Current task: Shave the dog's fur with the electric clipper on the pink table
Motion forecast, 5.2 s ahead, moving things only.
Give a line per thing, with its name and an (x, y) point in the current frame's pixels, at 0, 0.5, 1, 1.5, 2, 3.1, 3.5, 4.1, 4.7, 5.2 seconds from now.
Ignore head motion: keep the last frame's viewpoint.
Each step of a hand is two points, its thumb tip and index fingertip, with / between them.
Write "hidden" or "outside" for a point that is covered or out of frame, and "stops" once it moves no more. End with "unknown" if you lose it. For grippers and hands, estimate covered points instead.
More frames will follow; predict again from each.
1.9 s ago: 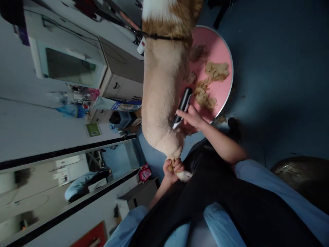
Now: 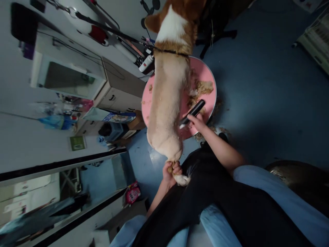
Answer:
black electric clipper: (192, 113) (199, 93) (194, 100) (189, 109) hidden (188, 117) (188, 122) (192, 121) (191, 121) (208, 113)
brown and white shaved dog: (169, 86) (168, 86) (167, 88) (167, 90) (168, 90) (165, 97) (166, 98) (167, 97) (166, 98) (164, 98)
left hand: (172, 162)/(170, 168) (172, 160)/(170, 166) (173, 160)/(171, 166) (175, 161)/(173, 166) (176, 161)/(175, 166) (178, 162)/(176, 167) (180, 163)/(177, 168) (183, 161)/(180, 165) (184, 158)/(182, 163) (186, 141)/(181, 135)
right hand: (185, 113)/(186, 115) (189, 94)/(189, 98) (186, 98)/(188, 105) (180, 106)/(184, 112) unknown

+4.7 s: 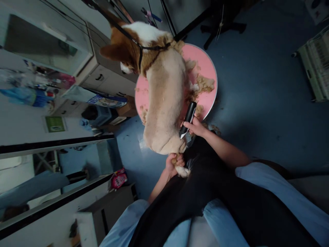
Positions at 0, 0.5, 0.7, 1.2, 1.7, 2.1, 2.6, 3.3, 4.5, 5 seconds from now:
black electric clipper: (188, 119) (206, 113) (203, 113) (192, 127) (190, 144) (192, 146) (196, 147) (185, 149) (167, 137) (170, 132)
brown and white shaved dog: (164, 91) (162, 91) (157, 89) (158, 92) (159, 100) (161, 102) (162, 102) hidden (161, 98) (159, 98)
left hand: (176, 155)/(173, 159) (180, 137)/(175, 131) (168, 137)/(168, 141) (172, 153)/(169, 159) (177, 155)/(172, 158) (176, 155)/(173, 158) (181, 159)/(179, 161) unknown
right hand: (180, 123)/(183, 125) (200, 115)/(203, 114) (195, 112)/(198, 113) (185, 126)/(189, 129) (188, 139)/(190, 146) (190, 138)/(190, 147) (190, 145)/(190, 149) (181, 151)/(179, 139) (164, 141)/(162, 133) (168, 138)/(165, 130)

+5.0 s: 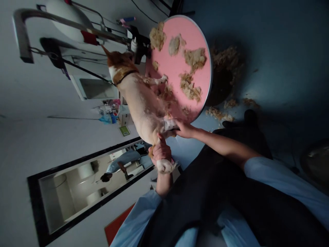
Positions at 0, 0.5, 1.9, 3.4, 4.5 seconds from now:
black electric clipper: (172, 125) (169, 126) (164, 126) (179, 129) (180, 136)
left hand: (153, 146)/(158, 134) (146, 158)/(152, 145) (153, 161)/(160, 151) (154, 153)/(164, 142) (149, 146)/(151, 145)
right hand: (172, 132)/(167, 125) (169, 133)/(165, 129) (167, 129)/(159, 125) (178, 133)/(170, 127) (182, 140)/(176, 133)

